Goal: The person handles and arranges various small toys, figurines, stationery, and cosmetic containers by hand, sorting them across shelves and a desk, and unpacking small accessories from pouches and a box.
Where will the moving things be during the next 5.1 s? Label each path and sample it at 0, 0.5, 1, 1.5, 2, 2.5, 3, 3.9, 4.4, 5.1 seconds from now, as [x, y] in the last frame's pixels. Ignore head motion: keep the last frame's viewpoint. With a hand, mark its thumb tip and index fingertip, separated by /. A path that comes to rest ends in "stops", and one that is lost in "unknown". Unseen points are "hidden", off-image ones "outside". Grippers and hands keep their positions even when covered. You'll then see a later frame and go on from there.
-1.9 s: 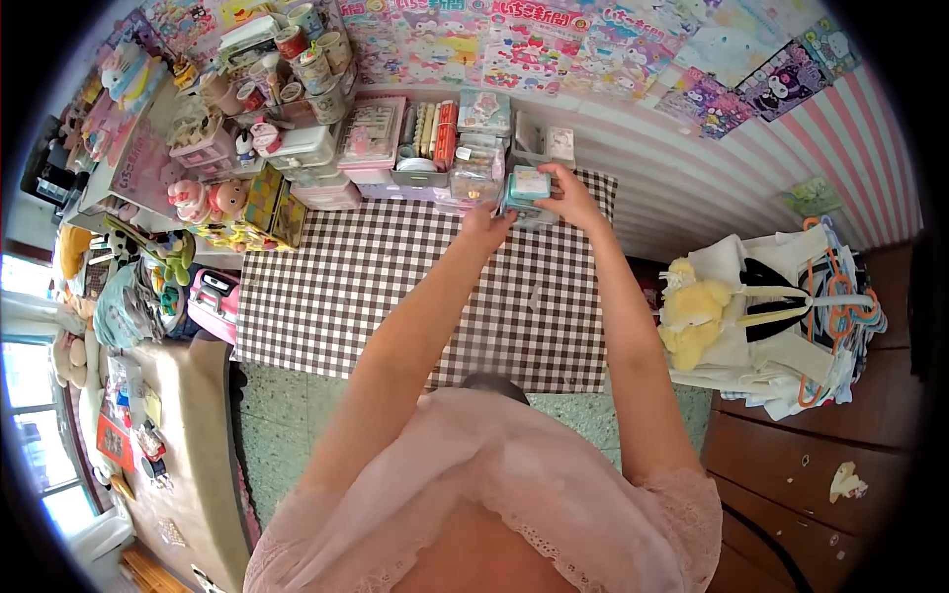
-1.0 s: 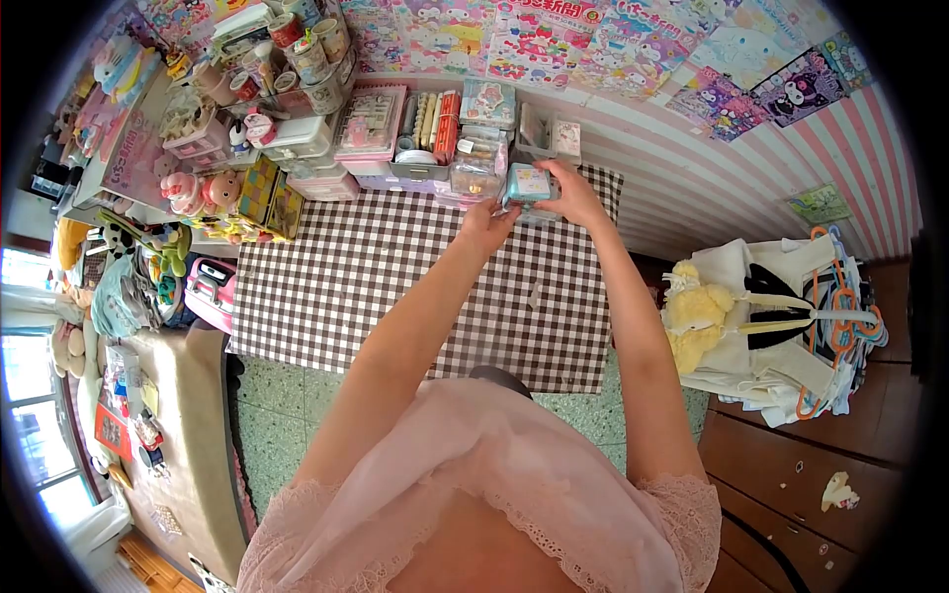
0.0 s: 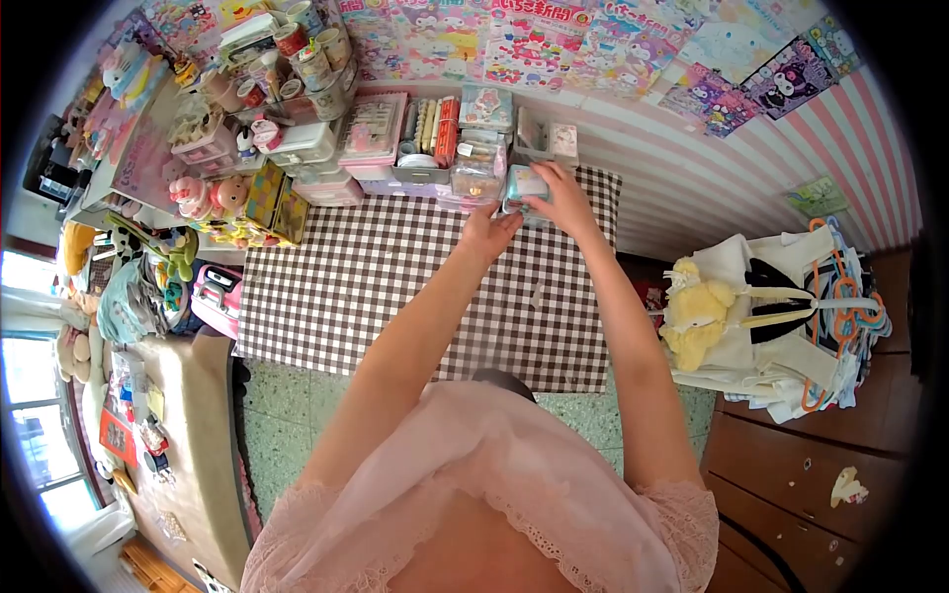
gold-lidded glass jar with blue contents: hidden hidden hidden [94, 147] [94, 147] [94, 147] [94, 147] [99, 154] [101, 155] [82, 208]
left hand: [494, 203]/[499, 201] [489, 204]/[502, 207] [390, 222]/[416, 214] [163, 356]/[173, 341] [125, 373]/[133, 353] [78, 275]/[85, 259] [73, 188]/[74, 177] [83, 157]/[79, 156] unknown
right hand: [528, 201]/[535, 165] [520, 189]/[538, 170] [402, 224]/[408, 209] [171, 357]/[164, 351] [80, 280]/[74, 264] [82, 175]/[81, 142] [84, 169]/[82, 144] [85, 183]/[92, 152] [86, 188]/[97, 145] [67, 238]/[75, 198]

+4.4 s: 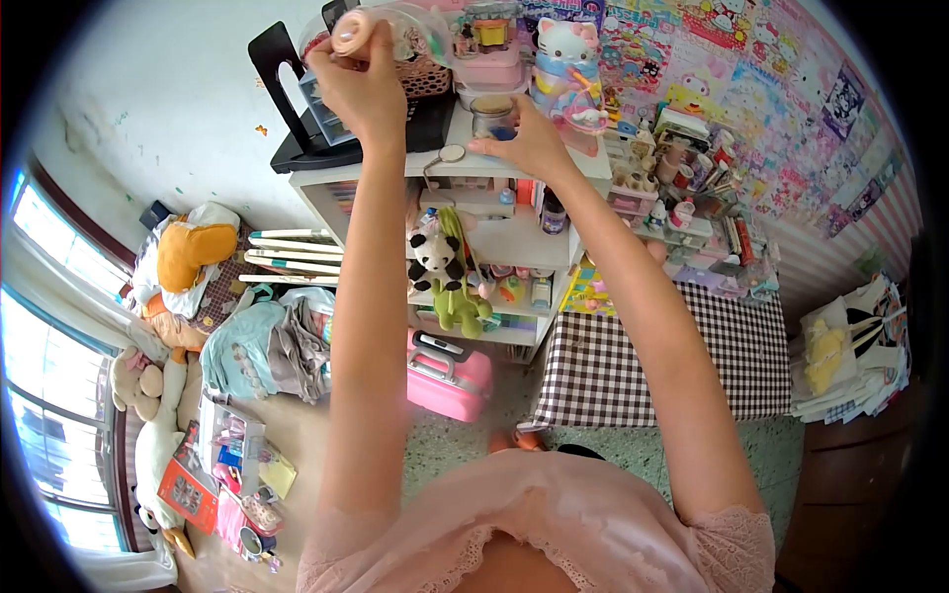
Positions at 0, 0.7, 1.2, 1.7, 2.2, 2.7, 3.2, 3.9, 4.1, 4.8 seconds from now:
small iridescent cup: [353, 36] [428, 94] [421, 100] [421, 100] [421, 100] [421, 100] [421, 100] hidden hidden hidden
gold-lidded glass jar with blue contents: [494, 122] [550, 170] [616, 204] [680, 216] [629, 208] [587, 155] [474, 116] hidden hidden hidden
left hand: [397, 26]/[357, 37] [430, 109]/[391, 81] [490, 149]/[463, 119] [700, 252]/[672, 205] [650, 236]/[625, 203] [629, 190]/[587, 146] [515, 135]/[479, 113] [393, 496]/[375, 491] [340, 542]/[327, 536] [281, 514]/[278, 513]
right hand: [473, 145]/[503, 104] [553, 192]/[536, 144] [628, 230]/[610, 174] [710, 239]/[692, 211] [687, 223]/[660, 210] [692, 225]/[670, 203] [684, 236]/[665, 221] [370, 489]/[363, 487] [321, 538]/[319, 535] [270, 477]/[264, 451]

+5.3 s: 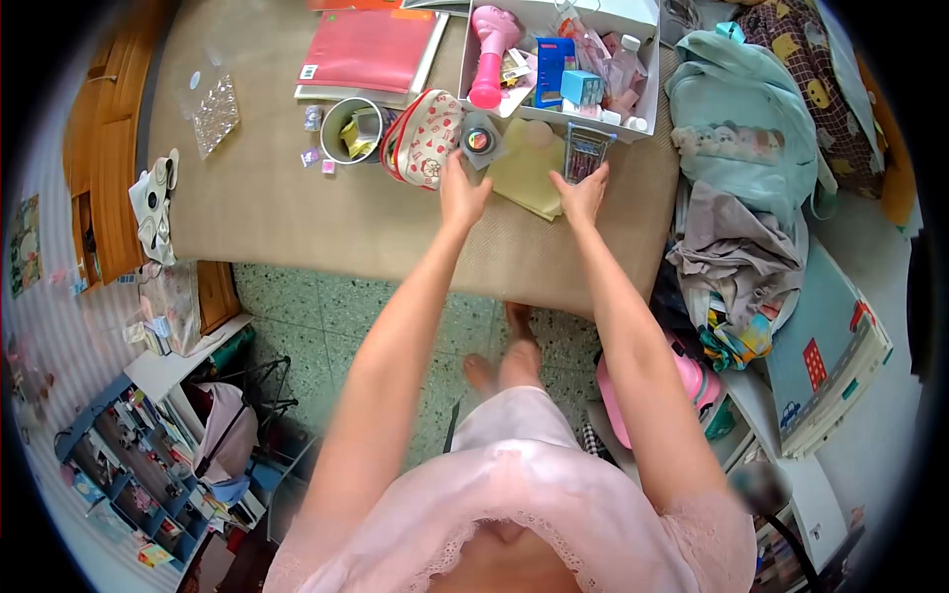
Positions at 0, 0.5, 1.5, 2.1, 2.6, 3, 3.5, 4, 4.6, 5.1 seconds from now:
miniature wire shopping cart: [584, 154] [589, 161] [505, 583] outside outside outside outside [618, 591] [623, 591] [606, 592]
small dark bottle with clear cap: [477, 141] [479, 139] [429, 568] outside outside outside outside stops
left hand: [490, 180]/[461, 153] [489, 151]/[473, 139] [400, 584]/[455, 548] outside outside outside outside stops
right hand: [552, 174]/[608, 161] [564, 173]/[601, 165] [471, 586]/[519, 576] outside outside outside outside [616, 591]/[613, 589] [619, 592]/[621, 590] outside/[605, 592]

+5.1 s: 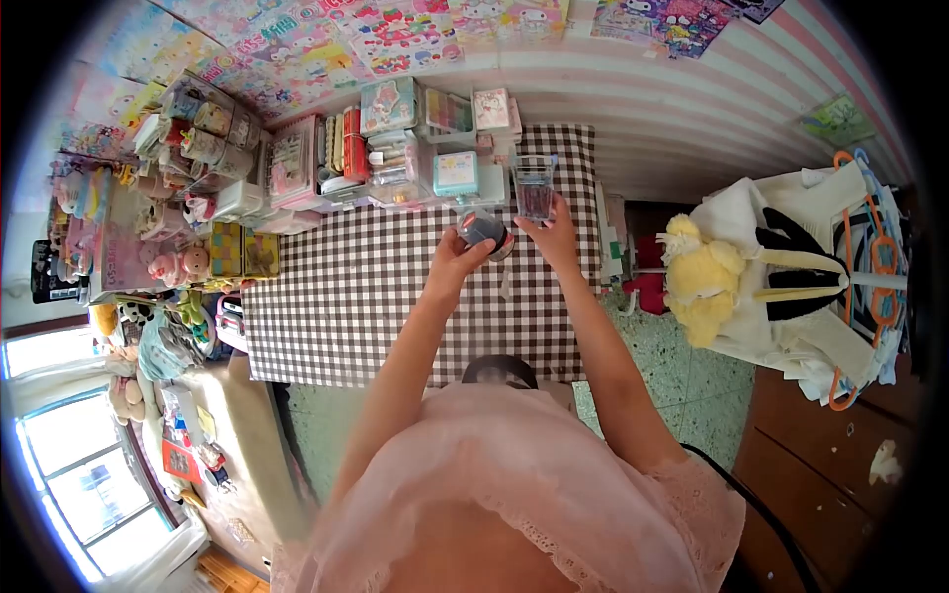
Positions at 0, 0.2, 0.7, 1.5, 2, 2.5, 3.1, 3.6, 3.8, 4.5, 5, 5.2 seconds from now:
small dark bottle with clear cap: [485, 234] [493, 231] [496, 227] [505, 192] [496, 163] [498, 178] [495, 185] [496, 188] [494, 190] [497, 183] [555, 115] [538, 129]
left hand: [491, 242]/[480, 227] [499, 240]/[487, 223] [502, 237]/[489, 216] [495, 223]/[483, 201] [475, 228]/[472, 217] [472, 230]/[470, 219] [432, 263]/[430, 250] [435, 270]/[434, 257] [433, 270]/[433, 254] [436, 269]/[436, 254] [432, 266]/[434, 254] [426, 264]/[428, 255]
right hand: [520, 213]/[544, 191] [515, 211]/[541, 187] [516, 215]/[539, 187] [503, 213]/[511, 177] [496, 184]/[509, 152] [498, 190]/[504, 159] [488, 191]/[500, 158] [490, 189]/[502, 163] [486, 197]/[499, 168] [491, 198]/[506, 161] [544, 125]/[568, 106] [534, 145]/[546, 124]

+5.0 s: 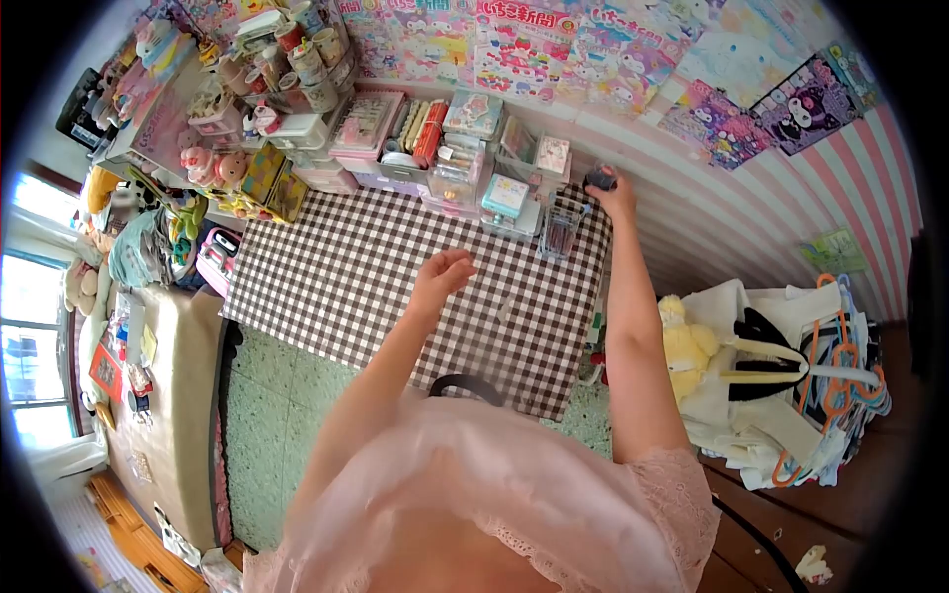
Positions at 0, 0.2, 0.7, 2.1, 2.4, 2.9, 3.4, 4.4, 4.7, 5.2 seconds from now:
miniature wire shopping cart: [559, 233] [559, 233] [561, 229] [325, 365] hidden hidden hidden hidden hidden hidden
small dark bottle with clear cap: [601, 179] [578, 188] [574, 184] hidden hidden hidden hidden hidden hidden hidden
left hand: [465, 261]/[465, 253] [458, 259]/[458, 254] [486, 262]/[486, 258] [192, 389]/[197, 378] [171, 398]/[176, 391] [126, 373]/[129, 368] [121, 402]/[125, 399] [138, 390]/[140, 388] stops
right hand: [587, 185]/[611, 177] [568, 200]/[584, 187] [555, 248]/[580, 227] [212, 391]/[212, 387] [181, 395]/[183, 392] [132, 368]/[136, 367] [131, 401]/[134, 399] [139, 382]/[140, 371] [137, 378]/[136, 369] [140, 380]/[139, 376]

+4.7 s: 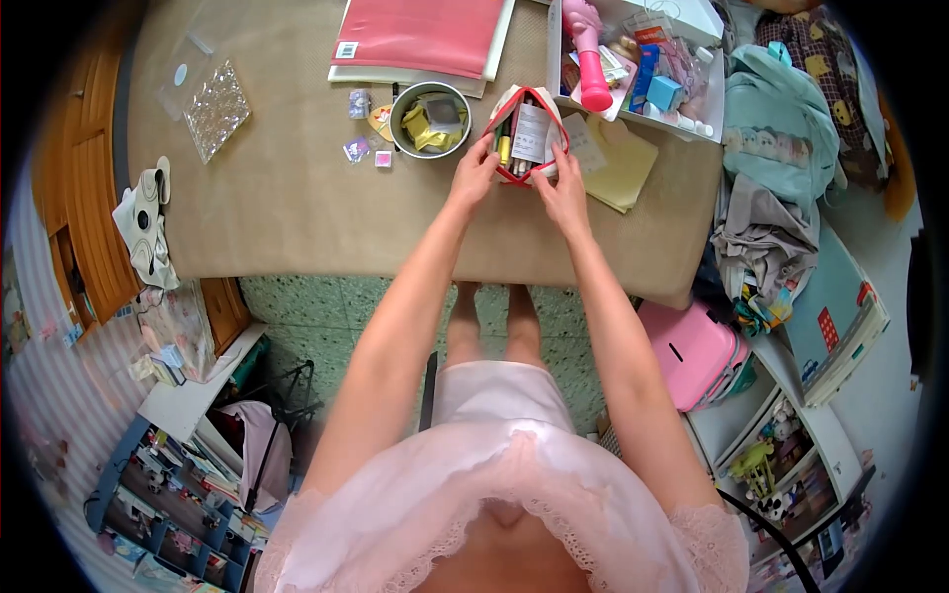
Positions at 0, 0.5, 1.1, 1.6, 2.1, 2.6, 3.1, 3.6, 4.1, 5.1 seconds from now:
patterned pouch with red zipper: [526, 136] [513, 162] [516, 175] [516, 183] [518, 185] [544, 170] [540, 166] stops
round tin with yellow packets: [430, 120] [430, 120] [430, 120] [430, 120] [453, 131] [502, 119] stops
lavender washi tape roll: [359, 104] [359, 104] [359, 104] [359, 104] [359, 104] [359, 104] [358, 102] [352, 178] [349, 152] [350, 164]
small purple packet: [356, 150] [356, 150] [356, 150] [356, 150] [356, 150] [356, 150] [356, 150] [356, 150] [363, 153] [376, 160]
small pink square ink pad: [383, 159] [383, 159] [383, 159] [383, 159] [383, 159] [383, 159] [383, 159] [383, 159] [383, 159] [422, 152]
left hand: [499, 154]/[491, 136] [512, 195]/[498, 170] [497, 193]/[489, 174] [509, 197]/[500, 187] [448, 159]/[455, 155] [492, 162]/[488, 155] [370, 108]/[341, 103] [373, 172]/[356, 175] [362, 154]/[344, 146] [372, 163]/[361, 162]
right hand: [535, 172]/[555, 145] [532, 183]/[537, 161] [537, 187]/[540, 171] [529, 187]/[533, 185] [530, 194]/[535, 192] [551, 182]/[554, 181] [554, 186]/[561, 164] [426, 167]/[417, 143] [422, 123]/[419, 115] [421, 149]/[426, 139]

